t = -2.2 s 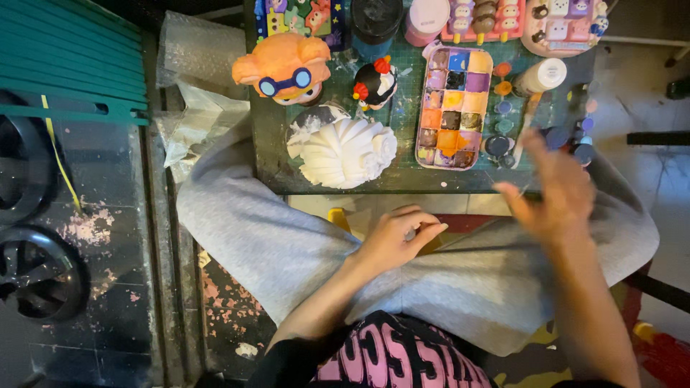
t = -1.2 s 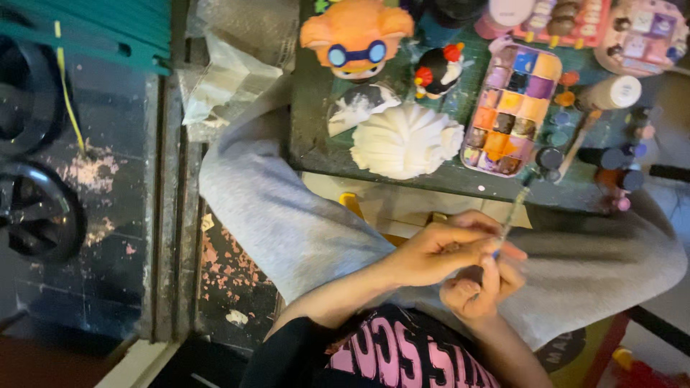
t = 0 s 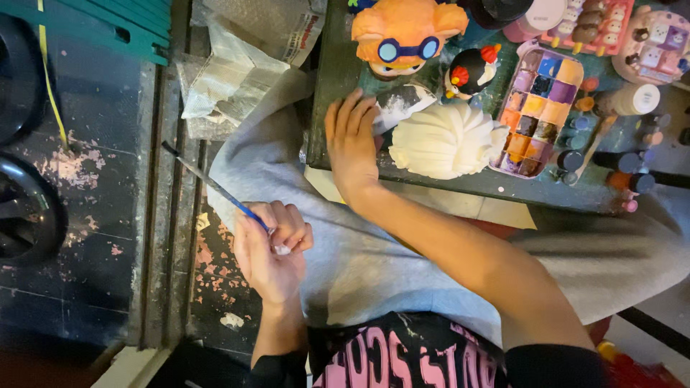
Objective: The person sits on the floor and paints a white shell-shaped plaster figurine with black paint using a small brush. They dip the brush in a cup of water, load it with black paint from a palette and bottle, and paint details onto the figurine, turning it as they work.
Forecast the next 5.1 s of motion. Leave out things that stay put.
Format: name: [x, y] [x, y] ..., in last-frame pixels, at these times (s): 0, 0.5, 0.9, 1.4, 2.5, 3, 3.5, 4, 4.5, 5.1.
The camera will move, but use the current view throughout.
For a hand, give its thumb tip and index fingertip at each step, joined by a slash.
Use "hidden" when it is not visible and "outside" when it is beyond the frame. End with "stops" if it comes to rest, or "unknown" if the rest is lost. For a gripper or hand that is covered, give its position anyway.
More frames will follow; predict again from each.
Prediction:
thin blue-handled paintbrush: [224, 194] [208, 192] [389, 146] [378, 138] [373, 134] [371, 134] [372, 135] [375, 138] [391, 156] [394, 167]
white shell-shaped plaster figurine: [445, 141] [445, 141] [445, 141] [448, 142] [453, 141] [450, 142] [456, 141] [453, 143] [463, 145] [465, 146]
folded gray-white sandpaper: [401, 106] [419, 232] [582, 209] [551, 76] [547, 76] [567, 96] [611, 104] [542, 140] [635, 124] [578, 126]
small crumpled tissue wad: [281, 248] [277, 218] [337, 186] [402, 150] [402, 147] [400, 149] [401, 148] [401, 150] hidden hidden
left hand: [244, 219]/[269, 226] [302, 222]/[276, 206] [461, 206]/[403, 132] [458, 176]/[401, 138] [461, 177]/[394, 147] [458, 177]/[401, 137] [463, 177]/[395, 146] [460, 180]/[405, 135] [475, 183]/[409, 148] [485, 184]/[412, 165]
right hand: [375, 133]/[343, 90] [435, 248]/[437, 236] [552, 228]/[580, 168] [499, 123]/[522, 72] [496, 144]/[521, 81] [507, 135]/[538, 90] [519, 131]/[542, 106] [507, 142]/[535, 108] [553, 141]/[587, 109] [526, 126]/[571, 106]

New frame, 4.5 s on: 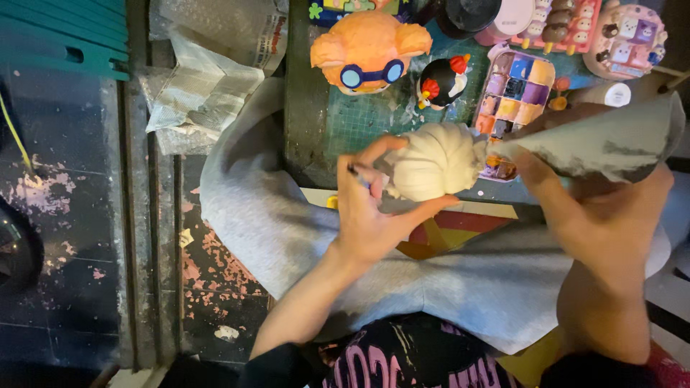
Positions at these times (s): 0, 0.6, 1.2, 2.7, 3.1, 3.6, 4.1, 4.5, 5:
thin blue-handled paintbrush: [362, 180] [367, 191] [370, 182] [369, 178] [370, 175] [379, 170] [376, 171] [369, 173] [370, 179]
folded gray-white sandpaper: [598, 141] [540, 148] [506, 128] [515, 118] [519, 134] [539, 142] [555, 162] [545, 172] [529, 191]
left hand: [448, 202]/[379, 171] [458, 203]/[383, 190] [461, 197]/[389, 179] [461, 197]/[391, 164] [460, 197]/[392, 158] [462, 193]/[389, 171] [462, 196]/[396, 153] stops
right hand: [520, 161]/[551, 128] [492, 150]/[534, 132] [484, 139]/[510, 113] [487, 150]/[531, 92] [485, 160]/[528, 111] [478, 166]/[516, 134] [484, 163]/[536, 124] [474, 167]/[503, 152] [468, 169]/[497, 150]

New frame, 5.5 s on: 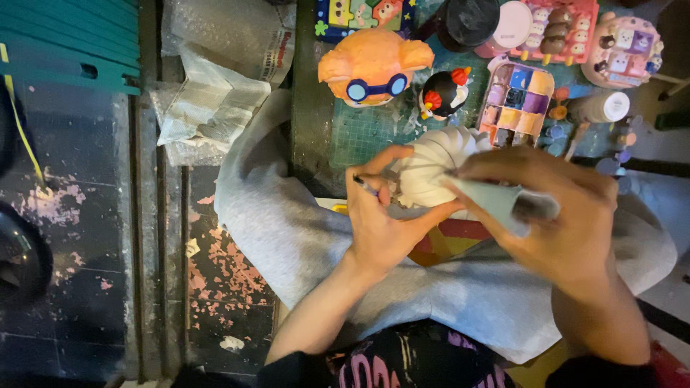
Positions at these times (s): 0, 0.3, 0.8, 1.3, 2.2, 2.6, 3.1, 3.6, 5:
thin blue-handled paintbrush: [368, 188] [366, 190] [361, 191] [355, 206] [353, 203] [353, 206] [341, 216] [330, 214] [487, 284]
folded gray-white sandpaper: [501, 202] [514, 203] [570, 192] [524, 169] [480, 208] [567, 188] [550, 201] [591, 249] [354, 173]
small crumpled tissue wad: hidden hidden hidden [383, 196] [382, 196] [382, 196] [378, 194] [369, 202] hidden
left hand: [460, 207]/[401, 170] [463, 206]/[392, 186] [459, 205]/[388, 191] [453, 213]/[382, 198] [445, 211]/[385, 193] [453, 213]/[385, 195] [453, 217]/[384, 188] [434, 241]/[366, 206] [476, 318]/[491, 332]
right hand: [464, 193]/[481, 169] [478, 191]/[493, 170] [499, 179]/[533, 161] [476, 186]/[507, 156] [453, 202]/[469, 169] [484, 188]/[507, 166] [498, 221]/[506, 218] [548, 260]/[543, 230] [470, 319]/[500, 299]

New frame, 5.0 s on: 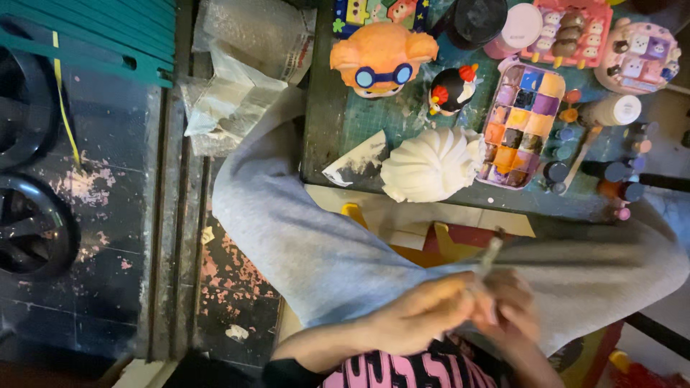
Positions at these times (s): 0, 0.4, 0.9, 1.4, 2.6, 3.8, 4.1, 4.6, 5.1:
thin blue-handled paintbrush: [481, 275] [506, 280] [490, 245] [492, 245] [499, 284] [530, 276] [527, 275] stops
white shell-shaped plaster figurine: [433, 165] [433, 165] [433, 165] [436, 165] [435, 179] [427, 185] stops
left hand: [463, 299]/[478, 316] [504, 299]/[526, 305] [473, 286]/[467, 239] [437, 209]/[409, 137] [453, 219]/[405, 164] [448, 225]/[399, 168] stops
right hand: [466, 314]/[496, 294] [487, 307]/[492, 314] [510, 282]/[501, 262] [518, 269]/[502, 251] [525, 304]/[514, 287] [552, 291]/[533, 278] [552, 286]/[536, 277] [535, 289]/[531, 275] [537, 289]/[527, 278]

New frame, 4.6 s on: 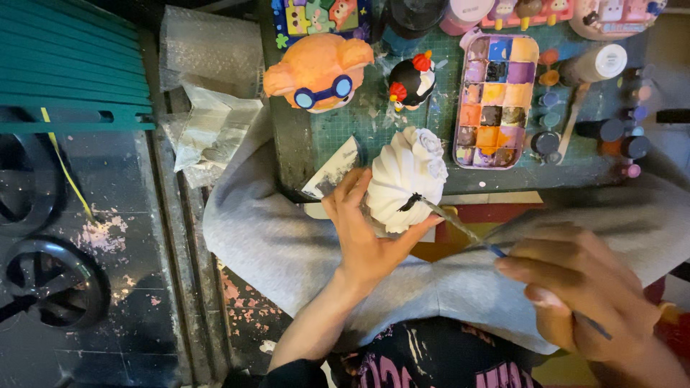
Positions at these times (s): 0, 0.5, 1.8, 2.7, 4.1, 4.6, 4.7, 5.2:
thin blue-handled paintbrush: [511, 262] [514, 263] [512, 268] [480, 294] [518, 247] [489, 216] [490, 216] [510, 222]
right hand: [525, 281]/[518, 266] [530, 279]/[518, 268] [549, 278]/[523, 271] [504, 321]/[495, 297] [570, 266]/[539, 260] [536, 217]/[512, 221] [538, 213]/[513, 219] [567, 223]/[534, 229]

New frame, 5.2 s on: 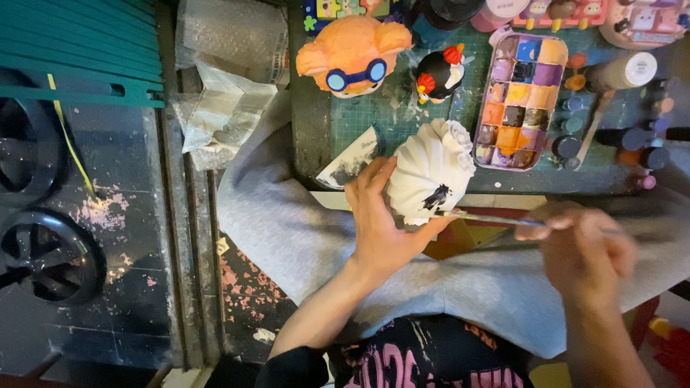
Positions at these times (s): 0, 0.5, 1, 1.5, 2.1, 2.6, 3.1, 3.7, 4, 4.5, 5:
thin blue-handled paintbrush: [528, 223] [527, 272] [498, 296] [518, 275] [501, 292] [518, 279] [509, 285] [484, 291] [489, 288] [451, 297] [488, 282]
left hand: [453, 216]/[392, 160] [453, 219]/[391, 162] [454, 219]/[391, 160] [450, 218]/[392, 161] [451, 215]/[391, 160] [449, 214]/[390, 160] [448, 215]/[389, 163] [454, 212]/[393, 157] [454, 213]/[391, 157] [456, 211]/[393, 157] [461, 202]/[398, 154]
right hand: [587, 227]/[552, 231] [534, 306]/[540, 292] [513, 336]/[509, 304] [536, 313]/[530, 291] [520, 310]/[521, 291] [540, 303]/[537, 288] [525, 309]/[523, 290] [502, 316]/[507, 299] [496, 312]/[502, 298] [450, 337]/[458, 305] [473, 325]/[479, 292]

